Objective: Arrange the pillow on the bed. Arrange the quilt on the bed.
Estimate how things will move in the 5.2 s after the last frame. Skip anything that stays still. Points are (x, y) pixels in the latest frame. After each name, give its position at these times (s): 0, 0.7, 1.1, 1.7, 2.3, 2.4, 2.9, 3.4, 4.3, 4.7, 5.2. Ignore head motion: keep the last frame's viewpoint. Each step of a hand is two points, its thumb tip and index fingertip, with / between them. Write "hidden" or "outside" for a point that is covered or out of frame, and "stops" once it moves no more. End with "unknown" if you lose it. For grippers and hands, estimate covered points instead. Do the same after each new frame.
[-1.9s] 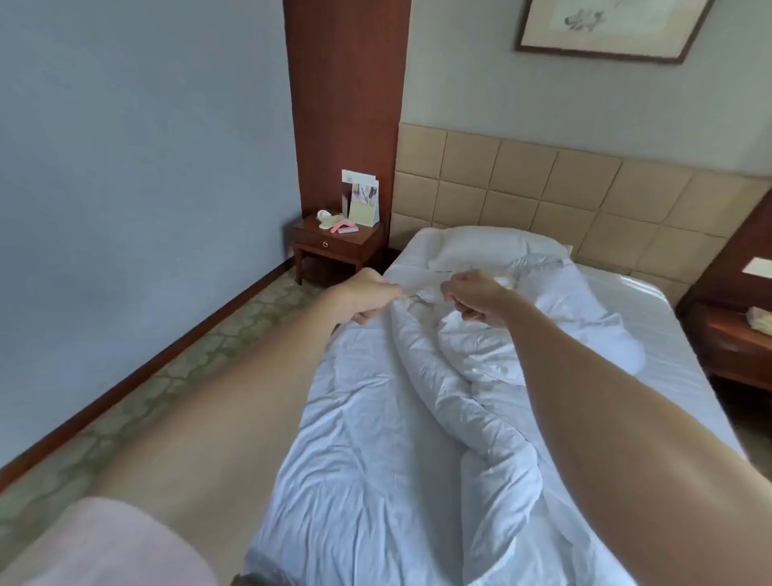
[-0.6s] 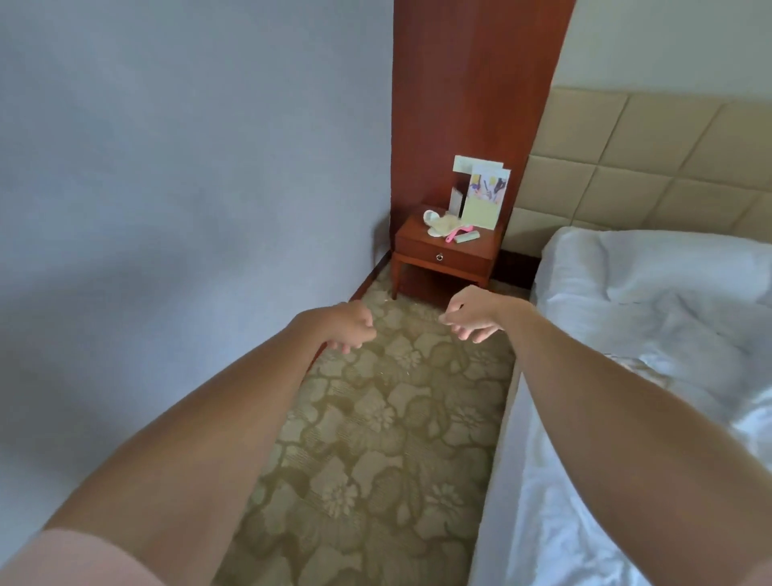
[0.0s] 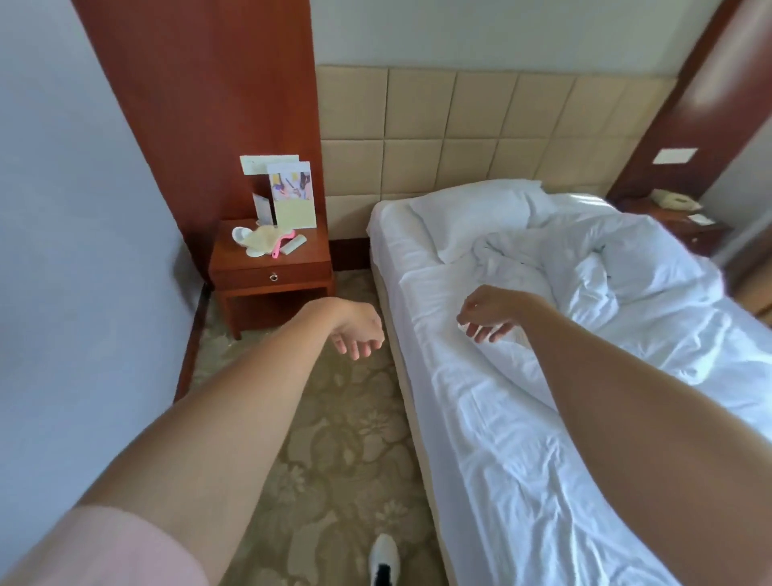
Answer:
white pillow: (479, 215) (479, 215) (479, 215) (479, 215) (482, 215) (482, 216) (456, 209) stops
white quilt: (621, 296) (621, 296) (621, 296) (621, 296) (621, 296) (621, 296) (621, 296) (621, 296) (621, 296) (575, 326) (587, 328)
left hand: (379, 342)/(377, 351) (381, 209)/(378, 215) (394, 161)/(391, 168) (430, 174)/(424, 175) (444, 199)/(437, 197) (445, 199)/(436, 200) (420, 186)/(412, 184) (423, 187)/(422, 179) (491, 261)/(510, 258) (481, 274)/(500, 268) (509, 252)/(517, 252)
right hand: (460, 319)/(463, 326) (440, 211)/(442, 219) (439, 181)/(441, 188) (456, 187)/(466, 199) (458, 204)/(480, 215) (459, 205)/(479, 216) (433, 190)/(451, 203) (440, 199)/(448, 210) (495, 279)/(527, 277) (533, 282)/(525, 286) (523, 263)/(517, 278)

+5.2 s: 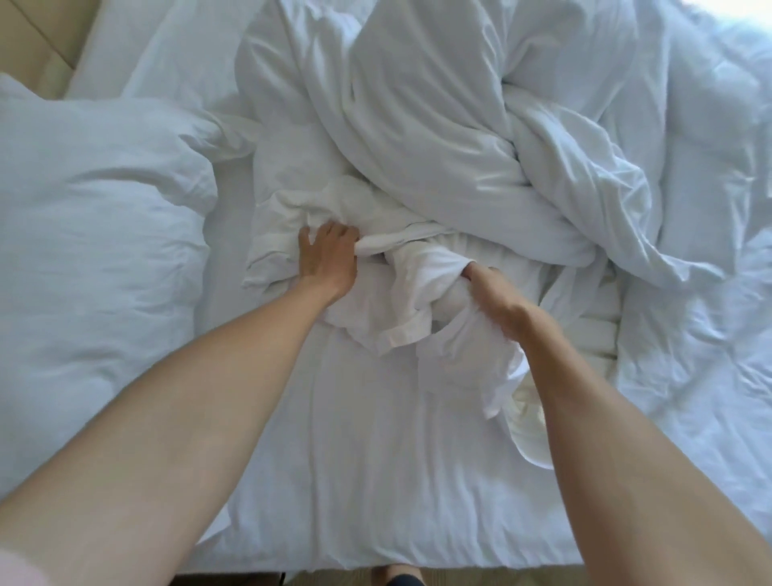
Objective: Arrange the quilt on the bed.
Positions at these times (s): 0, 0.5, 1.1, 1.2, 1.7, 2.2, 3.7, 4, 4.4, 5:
white quilt: (482, 181) (494, 184) (547, 122) (566, 119) (576, 100) (549, 102) (415, 152) (416, 149) (378, 164) outside
left hand: (350, 252)/(351, 230) (287, 290)/(302, 289) outside outside unknown
right hand: (461, 263)/(456, 283) (392, 235)/(371, 259) outside unknown

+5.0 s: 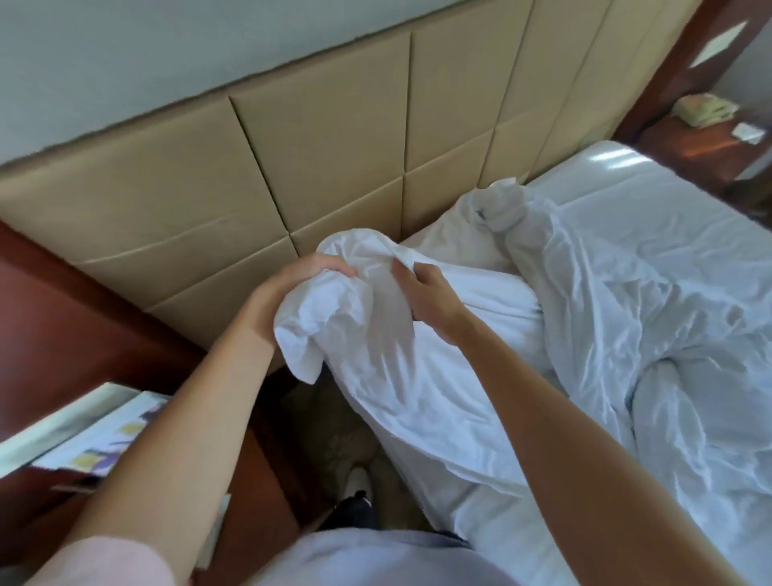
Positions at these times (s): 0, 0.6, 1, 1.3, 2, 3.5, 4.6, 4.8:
white quilt: (573, 350) (461, 324) (461, 324) (424, 310) (414, 288) (503, 353) (591, 313) (600, 297)
left hand: (362, 277)/(365, 280) (272, 311)/(275, 298) (278, 300)/(301, 273) (268, 310)/(308, 273) (258, 282)/(265, 272) (404, 288)/(399, 290) (506, 185)/(493, 190) (508, 170)/(502, 175)
right hand: (396, 260)/(399, 291) (311, 321)/(308, 330) (354, 278)/(348, 298) (373, 243)/(348, 225) (362, 200)/(370, 203) (435, 306)/(466, 285) (541, 263)/(545, 286) (562, 233)/(558, 250)

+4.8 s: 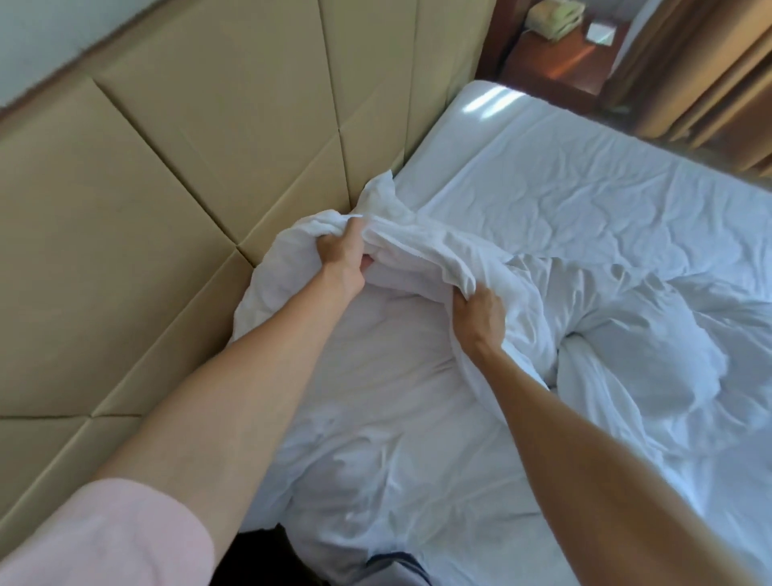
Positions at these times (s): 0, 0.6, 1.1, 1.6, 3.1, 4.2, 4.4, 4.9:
white quilt: (531, 375) (467, 298) (441, 327) (462, 361) (420, 575) outside stops
left hand: (367, 221)/(363, 221) (352, 203)/(349, 195) (311, 277)/(320, 279) (285, 402)/(293, 408) outside outside outside outside
right hand: (462, 281)/(463, 297) (432, 128)/(432, 132) (407, 213)/(407, 174) (376, 376)/(377, 362) outside outside outside outside

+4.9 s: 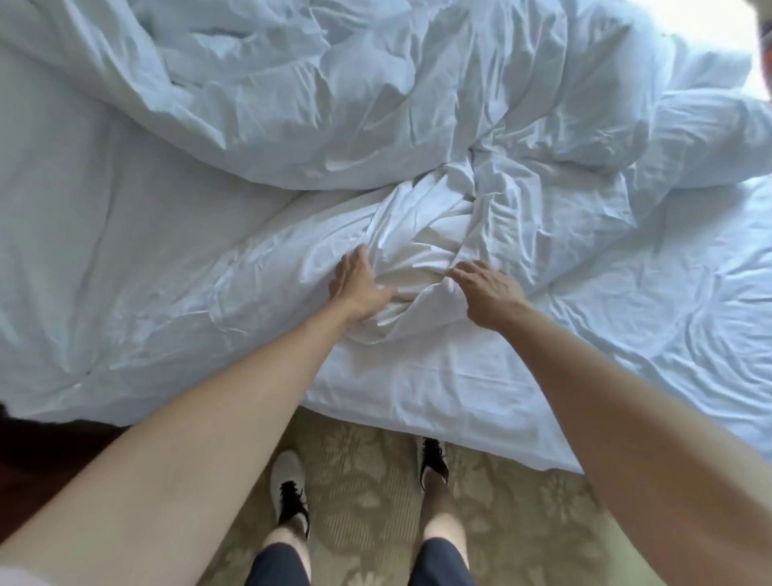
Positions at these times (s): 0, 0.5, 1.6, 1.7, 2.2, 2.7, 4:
white quilt: (374, 157) (442, 167) (470, 208) (475, 227) (520, 313) (524, 271) outside
left hand: (396, 288)/(361, 246) (466, 280)/(453, 286) (511, 406)/(494, 397) (522, 431)/(505, 423) (541, 549)/(531, 520) (606, 383)/(540, 357) outside
right hand: (474, 295)/(447, 268) (508, 295)/(504, 276) (513, 407)/(519, 386) (524, 433)/(526, 402) (572, 559)/(562, 517) (653, 393)/(630, 365) outside

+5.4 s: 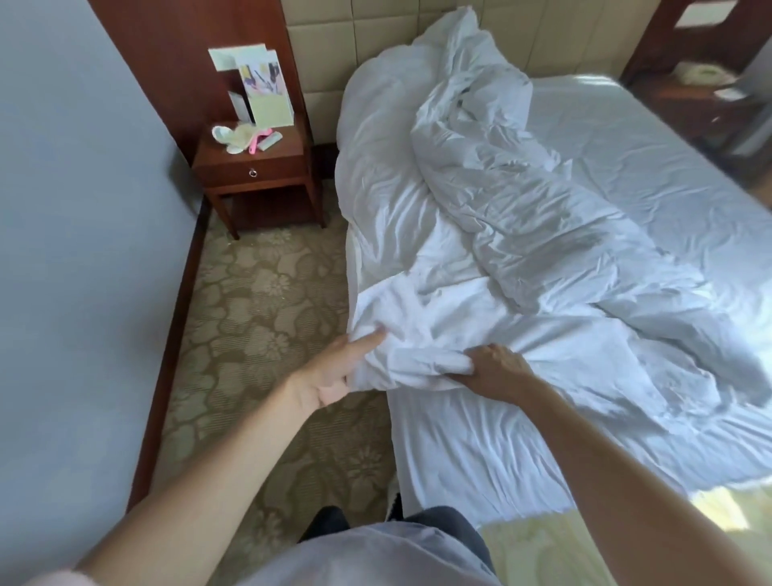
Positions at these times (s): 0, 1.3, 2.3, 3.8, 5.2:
white quilt: (495, 236) (537, 245) (501, 304) (618, 278) (714, 270)
left hand: (390, 334)/(399, 331) (396, 368)/(407, 370) (357, 535)/(354, 505) (672, 417)/(661, 423) outside
right hand: (441, 376)/(467, 365) (523, 388)/(536, 372) (546, 489)/(535, 462) outside outside

